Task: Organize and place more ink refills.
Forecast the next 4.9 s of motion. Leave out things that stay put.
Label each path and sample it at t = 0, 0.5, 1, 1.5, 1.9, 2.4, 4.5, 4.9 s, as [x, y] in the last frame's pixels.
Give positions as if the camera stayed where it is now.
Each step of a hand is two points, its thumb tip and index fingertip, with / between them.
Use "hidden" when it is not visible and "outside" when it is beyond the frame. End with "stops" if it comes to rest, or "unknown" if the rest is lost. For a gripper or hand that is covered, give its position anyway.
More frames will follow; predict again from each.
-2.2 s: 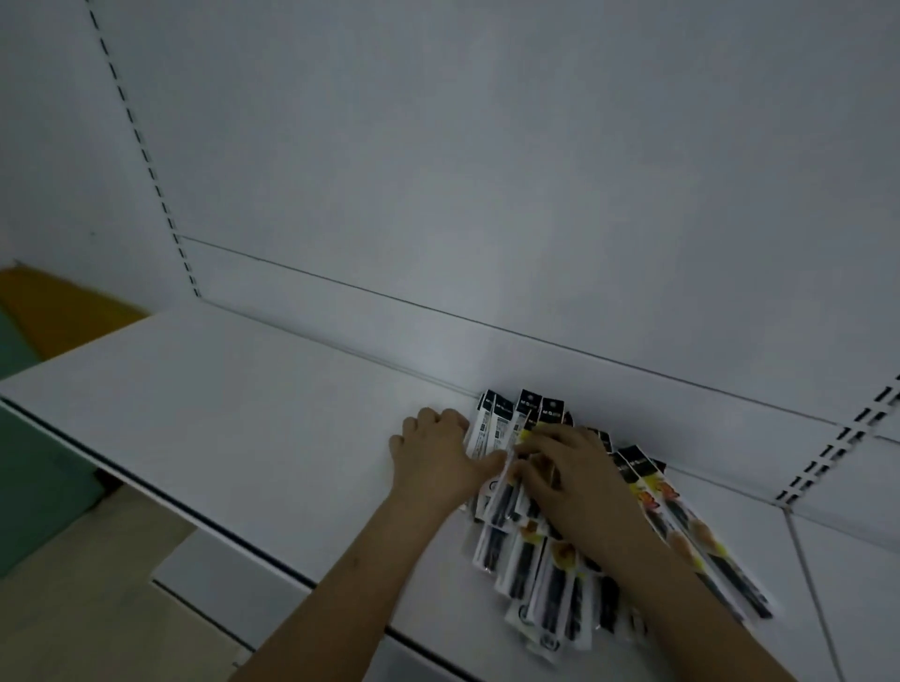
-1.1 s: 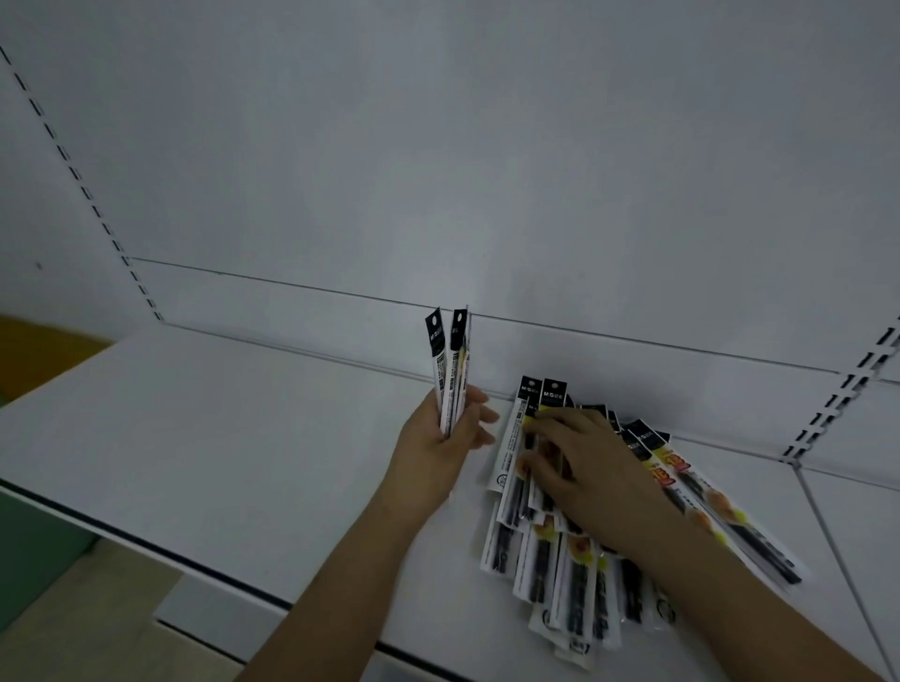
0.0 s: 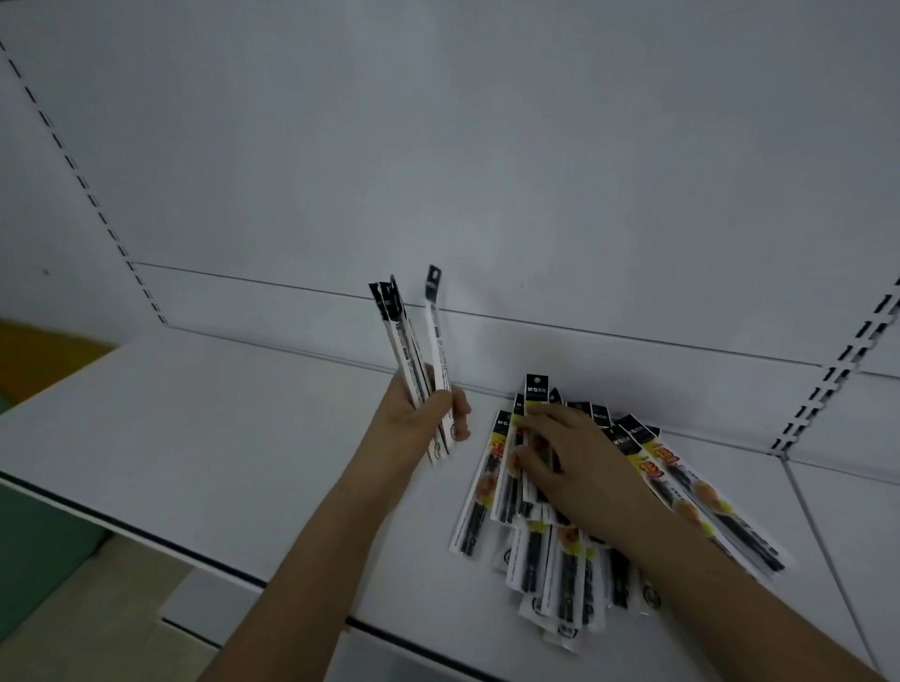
bunch of packaged ink refills: [419, 366] [403, 380] [625, 396] outside outside outside outside outside
left hand: [446, 395]/[460, 390] [433, 413]/[427, 447] [617, 447]/[603, 461] outside outside outside outside outside
right hand: [517, 445]/[513, 412] [519, 436]/[500, 431] [601, 396]/[607, 391] outside outside outside outside outside

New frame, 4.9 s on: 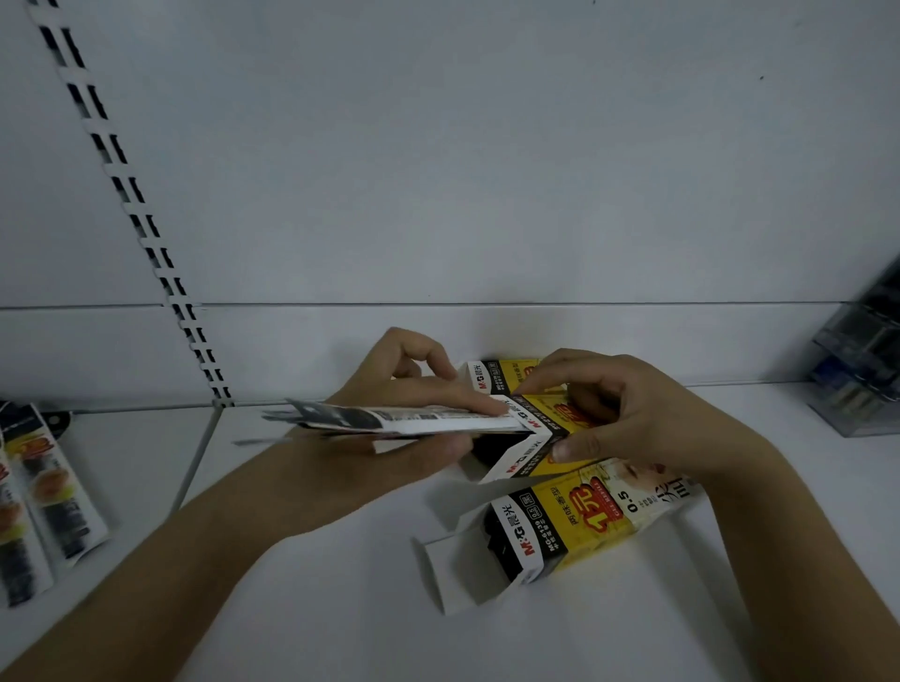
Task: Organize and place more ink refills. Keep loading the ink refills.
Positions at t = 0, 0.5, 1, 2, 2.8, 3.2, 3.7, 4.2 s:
bunch of packaged ink refills: [401, 420] [442, 420] [462, 422] hidden hidden hidden hidden hidden
yellow and black refill box: [560, 432] [570, 422] [562, 422] [532, 441] [552, 432] [536, 438] hidden hidden
left hand: [472, 440]/[503, 408] [433, 446]/[449, 356] [448, 459]/[460, 379] [474, 435]/[466, 434] [419, 406]/[401, 424] [347, 433]/[352, 406] outside outside
right hand: [553, 455]/[516, 396] [565, 439]/[524, 381] [549, 444]/[515, 383] [511, 469]/[483, 403] [535, 454]/[518, 397] [393, 276]/[391, 253] outside outside

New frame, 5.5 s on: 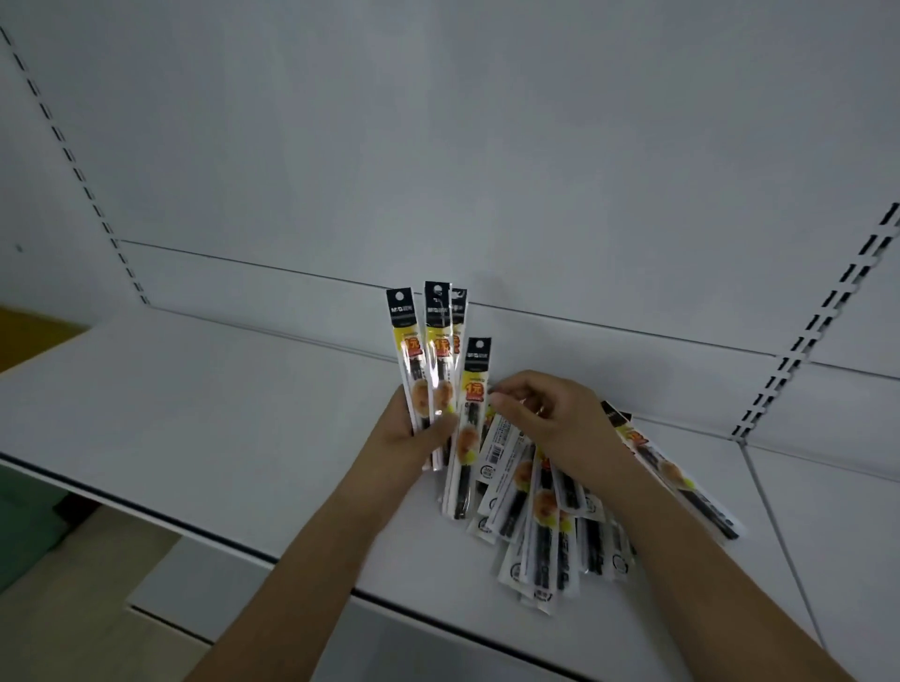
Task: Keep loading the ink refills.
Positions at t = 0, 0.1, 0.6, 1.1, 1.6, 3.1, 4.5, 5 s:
bunch of packaged ink refills: [433, 373] [450, 379] [484, 383] [400, 370] [395, 385] [412, 394] [555, 358] outside
left hand: [453, 418]/[457, 382] [461, 424]/[472, 393] [485, 419]/[487, 422] [415, 383]/[424, 388] [402, 383]/[415, 388] [422, 389]/[439, 390] [593, 370]/[620, 404] outside
right hand: [491, 395]/[491, 397] [482, 405]/[494, 407] [503, 381]/[506, 382] [454, 494]/[446, 444] [453, 487]/[452, 480] [492, 413]/[480, 403] [671, 374]/[656, 359] outside

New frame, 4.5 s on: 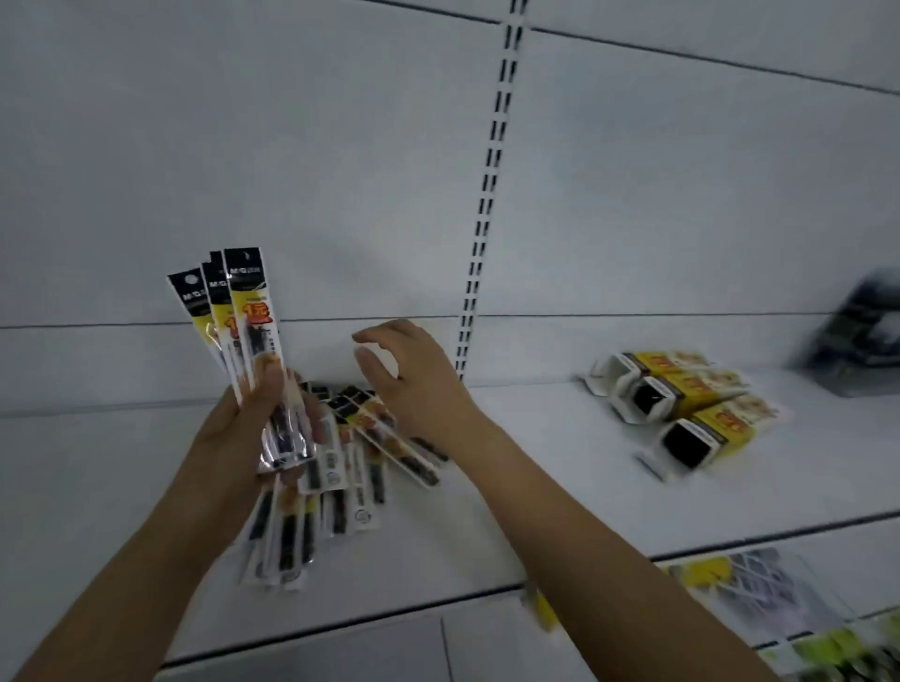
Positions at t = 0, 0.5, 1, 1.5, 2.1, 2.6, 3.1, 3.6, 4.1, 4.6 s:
yellow and black refill box: [682, 392] [724, 379] [744, 364] [758, 341] [771, 334] [770, 336] [762, 345] [758, 342] [768, 339] [768, 340]
bunch of packaged ink refills: [250, 359] [565, 357] [615, 324] [621, 332] [616, 332] [609, 338] [611, 334] [609, 342] [606, 340] [613, 343]
left hand: [275, 361]/[310, 384] [586, 361]/[594, 364] [645, 328]/[641, 331] [653, 342]/[640, 332] [655, 342]/[636, 321] [640, 347]/[637, 338] [649, 346]/[630, 332] [656, 355]/[636, 346] [646, 343]/[636, 349] [650, 345]/[643, 349]
right hand: [363, 348]/[357, 338] [677, 374]/[668, 360] [681, 399]/[658, 364] [694, 383]/[677, 346] [699, 374]/[683, 342] [697, 375]/[683, 344] [685, 387]/[673, 351] [680, 385]/[675, 348] [688, 380]/[678, 346] [688, 382]/[676, 347]

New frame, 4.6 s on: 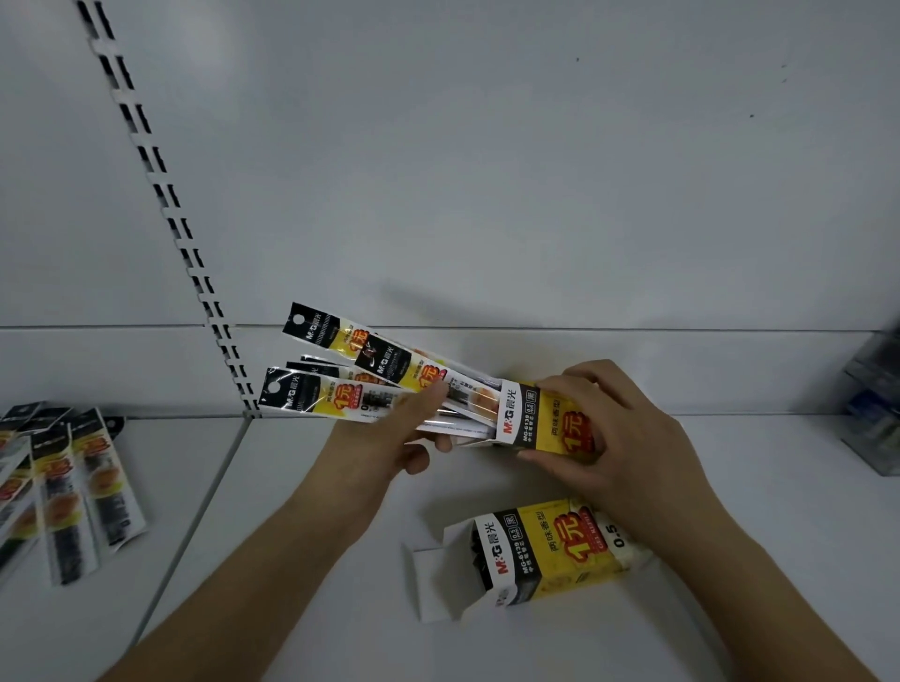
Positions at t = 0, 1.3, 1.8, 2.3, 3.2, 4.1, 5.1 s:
yellow and black refill box: [562, 422] [565, 423] [564, 425] [564, 428] [584, 417] [611, 411] [588, 439]
bunch of packaged ink refills: [387, 382] [395, 393] [396, 401] [387, 403] [388, 388] [392, 449] [375, 459]
left hand: [449, 390]/[453, 392] [404, 366]/[399, 362] [446, 378]/[433, 372] [432, 390]/[430, 384] [428, 383]/[435, 382] [420, 436]/[409, 455] [487, 418]/[474, 426]
right hand: [521, 455]/[533, 388] [526, 448]/[537, 386] [526, 452]/[533, 388] [522, 456]/[532, 391] [541, 441]/[553, 380] [566, 434]/[572, 373] [554, 464]/[545, 395]

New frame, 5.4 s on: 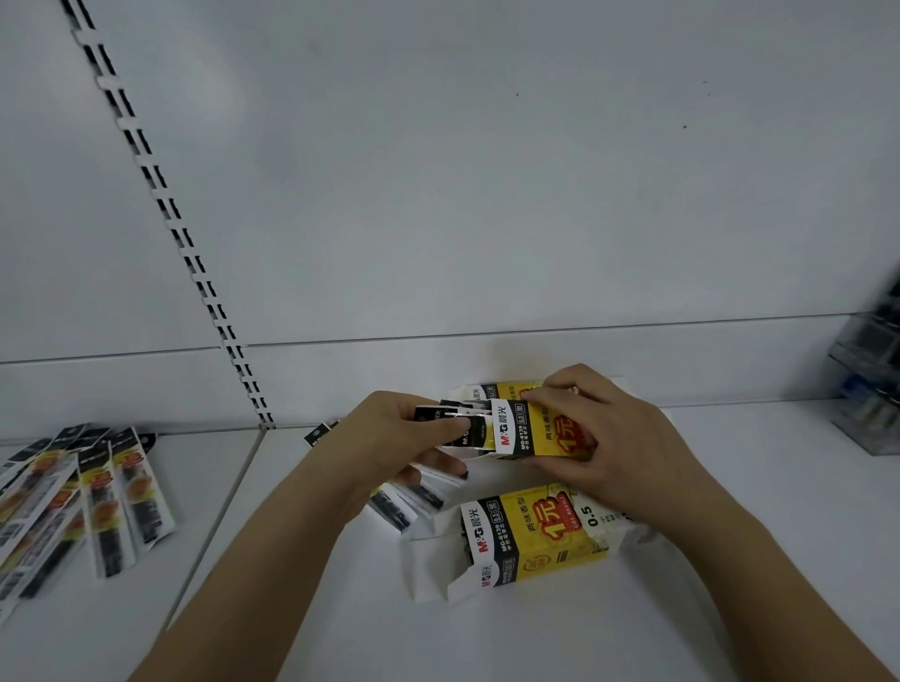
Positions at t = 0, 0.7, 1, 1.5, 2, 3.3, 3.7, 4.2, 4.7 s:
yellow and black refill box: [562, 430] [562, 427] [556, 432] [554, 431] [551, 433] [546, 438] [543, 439] [565, 445] [563, 447]
bunch of packaged ink refills: [397, 489] [397, 489] [397, 489] [397, 489] [397, 489] [397, 489] [397, 489] [397, 489] [374, 469]
left hand: [470, 420]/[476, 423] [456, 415]/[466, 416] [472, 425]/[494, 414] [479, 428]/[487, 428] [482, 427]/[485, 427] [469, 432]/[488, 433] [468, 453]/[482, 453] [387, 467]/[415, 433] [393, 475]/[402, 441]
right hand: [525, 455]/[518, 396] [527, 449]/[523, 393] [519, 458]/[515, 401] [518, 454]/[515, 400] [514, 460]/[510, 403] [511, 466]/[507, 404] [509, 471]/[502, 407] [537, 461]/[523, 411] [538, 433]/[528, 415]

